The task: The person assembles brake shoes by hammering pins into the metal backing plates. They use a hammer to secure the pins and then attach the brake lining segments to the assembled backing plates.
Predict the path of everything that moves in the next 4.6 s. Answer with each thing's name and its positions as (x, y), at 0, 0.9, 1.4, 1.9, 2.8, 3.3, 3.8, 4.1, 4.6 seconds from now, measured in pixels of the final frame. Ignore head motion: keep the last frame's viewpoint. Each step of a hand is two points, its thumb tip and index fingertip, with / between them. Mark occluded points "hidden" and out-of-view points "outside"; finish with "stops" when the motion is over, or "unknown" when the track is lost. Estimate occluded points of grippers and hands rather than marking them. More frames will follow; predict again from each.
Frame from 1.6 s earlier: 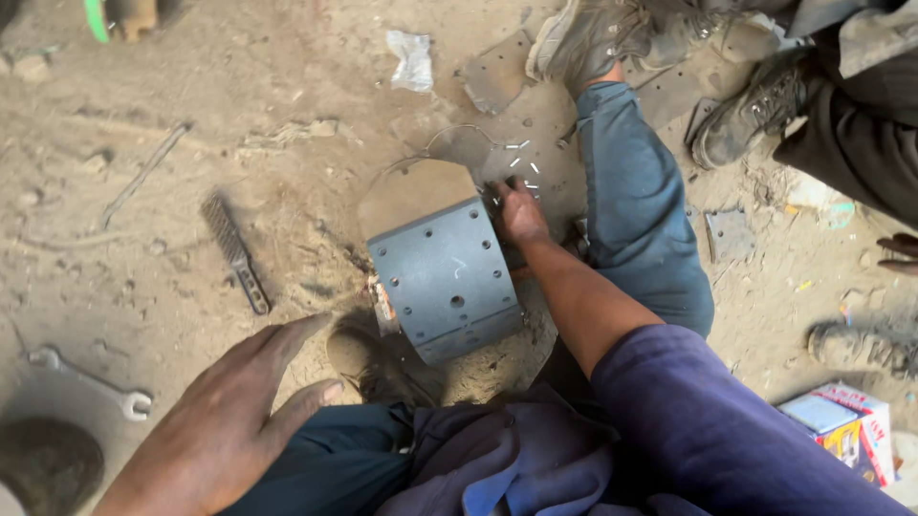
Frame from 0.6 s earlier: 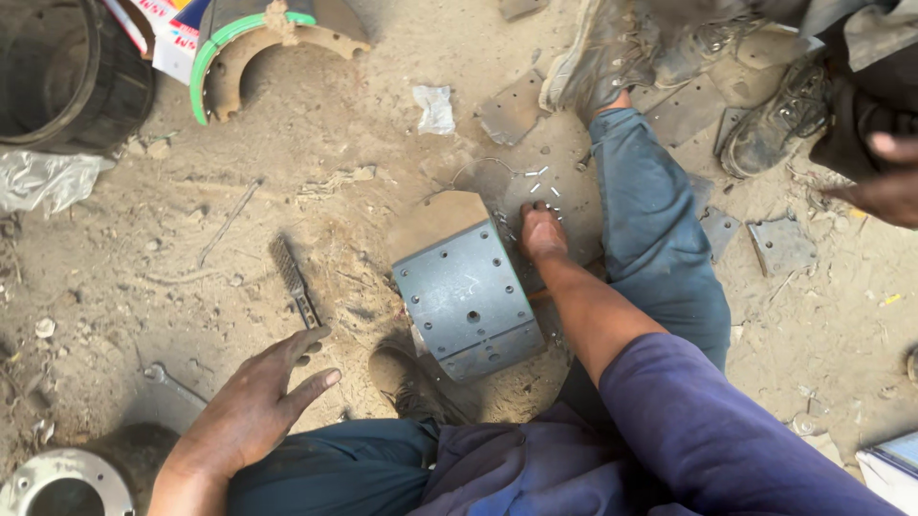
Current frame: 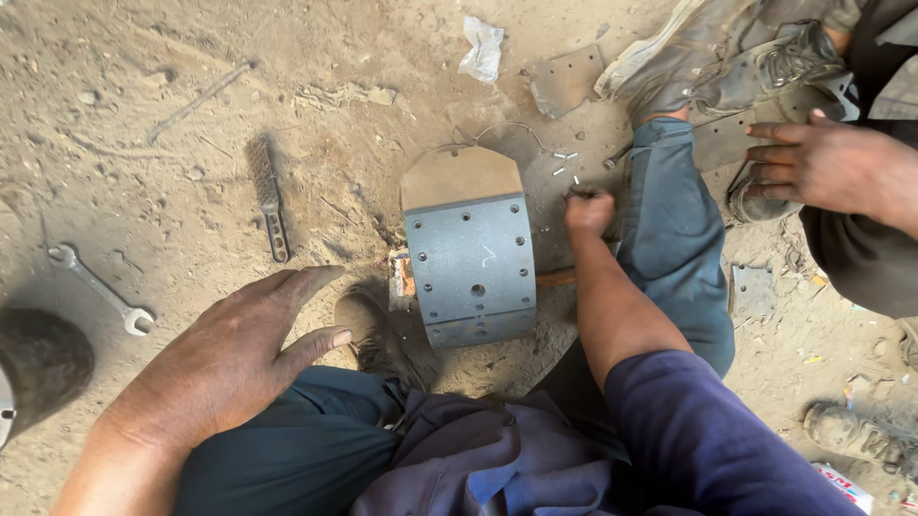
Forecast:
handful of small metal rivets: (582, 193) (501, 298) (437, 294) (438, 339) hidden hidden hidden hidden hidden
left hand: (337, 332)/(323, 257) (437, 242)/(491, 254) (435, 248)/(456, 277) (439, 282)/(451, 312) (465, 192)/(470, 194) (374, 240)/(375, 231) (381, 253)/(391, 272) (382, 256)/(397, 259) (383, 246)/(387, 246)
right hand: (574, 183)/(580, 180) (511, 281)/(498, 277) (567, 234)/(564, 230) (527, 255)/(516, 248) (509, 243)/(496, 241) (507, 241)/(499, 233) (507, 235)/(513, 230) (501, 239)/(507, 236) (501, 241)/(499, 235)

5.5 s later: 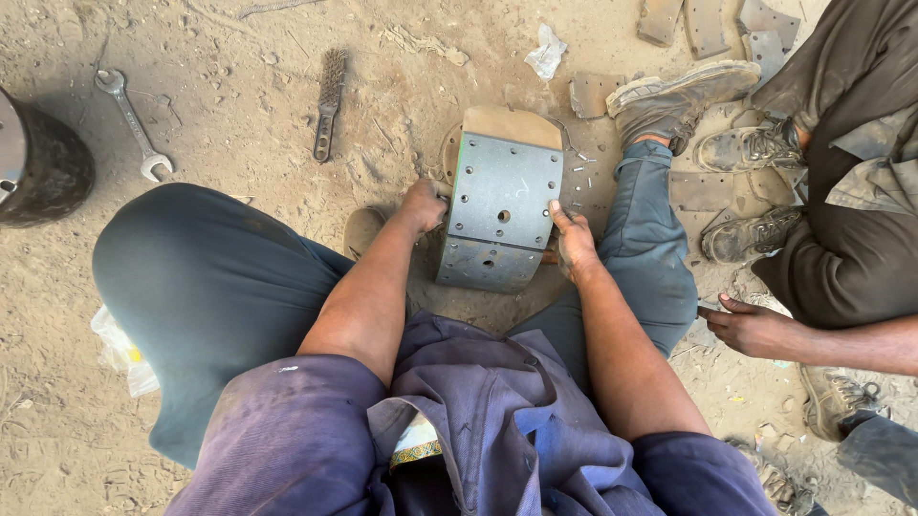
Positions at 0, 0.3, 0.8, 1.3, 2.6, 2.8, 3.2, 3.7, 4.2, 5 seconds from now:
left hand: (443, 205)/(457, 190) (441, 207)/(451, 190) (450, 193)/(452, 180) (464, 174)/(452, 181) stops

